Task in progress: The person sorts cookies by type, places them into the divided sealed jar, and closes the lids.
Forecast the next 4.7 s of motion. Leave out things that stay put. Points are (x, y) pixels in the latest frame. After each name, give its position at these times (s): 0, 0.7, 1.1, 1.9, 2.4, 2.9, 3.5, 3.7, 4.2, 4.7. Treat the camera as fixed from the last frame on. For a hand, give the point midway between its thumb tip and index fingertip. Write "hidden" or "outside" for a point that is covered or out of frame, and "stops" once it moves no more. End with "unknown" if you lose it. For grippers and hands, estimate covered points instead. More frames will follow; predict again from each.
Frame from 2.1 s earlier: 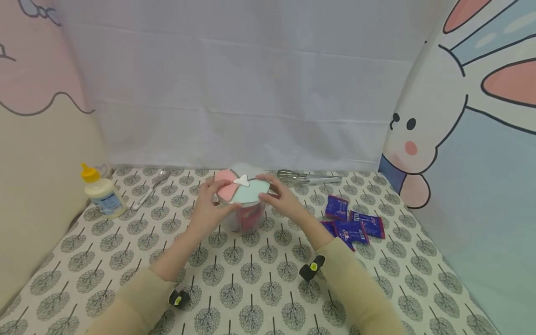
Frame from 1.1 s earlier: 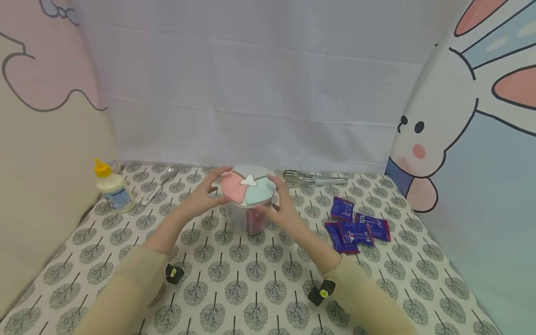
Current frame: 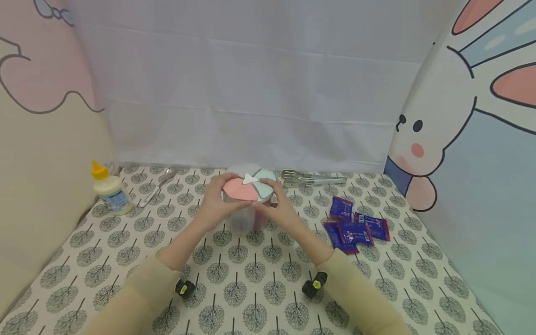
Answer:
right hand: (255, 191) (260, 190) (256, 193) (258, 196) (258, 196) (258, 183) (268, 180) (285, 191) (332, 218) (341, 229)

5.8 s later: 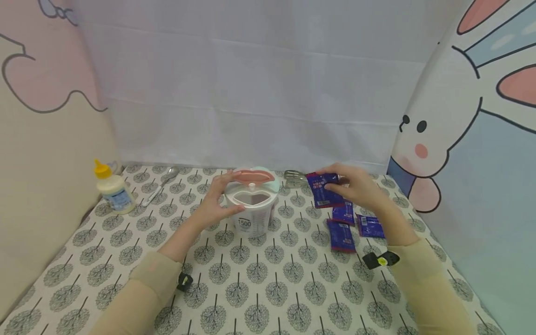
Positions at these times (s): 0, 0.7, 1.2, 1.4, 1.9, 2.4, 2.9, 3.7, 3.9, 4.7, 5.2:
blue cookie packet: (325, 190) (271, 173) (252, 186) (252, 191) (252, 222) stops
blue cookie packet: (341, 236) (341, 236) (341, 236) (341, 236) (341, 236) (341, 236) (341, 236) (339, 237) (341, 237) (336, 228) (329, 207)
right hand: (319, 181) (272, 166) (253, 180) (253, 189) (255, 206) (295, 202) (326, 217) (331, 232) (332, 230) (332, 217) (325, 200)

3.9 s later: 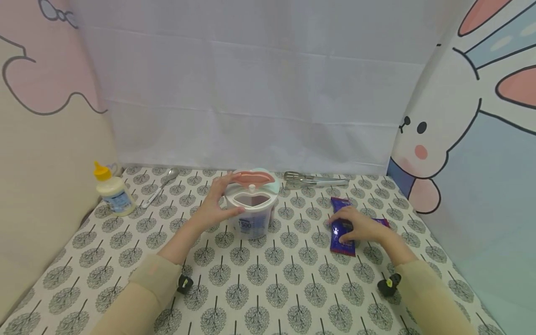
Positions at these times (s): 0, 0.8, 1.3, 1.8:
blue cookie packet: (343, 237) (340, 228) (334, 206) (302, 177)
right hand: (332, 231) (332, 218) (326, 200) (300, 173)

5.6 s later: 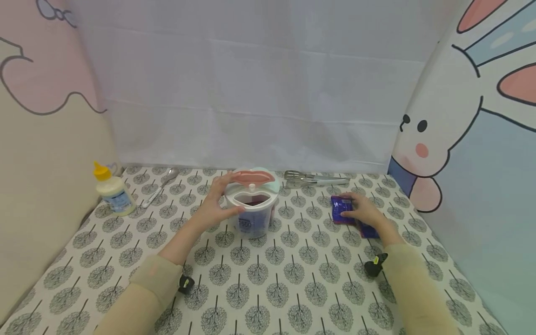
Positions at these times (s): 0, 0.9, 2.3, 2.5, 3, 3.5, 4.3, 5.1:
blue cookie packet: (343, 210) (340, 196) (267, 177) (259, 181) (255, 194) (255, 218) hidden hidden
right hand: (340, 204) (335, 190) (272, 173) (265, 178) (257, 196) (259, 205) (322, 196) (365, 217)

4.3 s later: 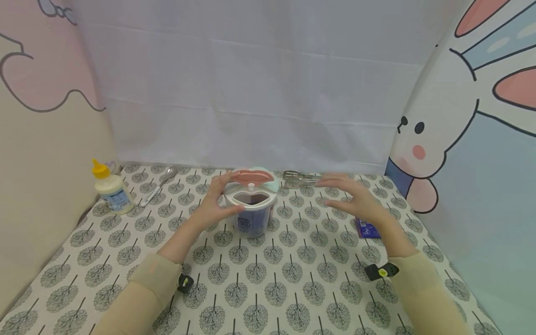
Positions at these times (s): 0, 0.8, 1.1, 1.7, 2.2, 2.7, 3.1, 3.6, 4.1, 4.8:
blue cookie packet: (369, 228) (369, 228) (373, 225) (370, 227) (359, 208) (345, 184) (317, 171) (273, 172) (252, 183) (250, 201)
right hand: (320, 196) (363, 217) (366, 224) (360, 222) (351, 206) (336, 182) (314, 166) (276, 169) (254, 180) (255, 202)

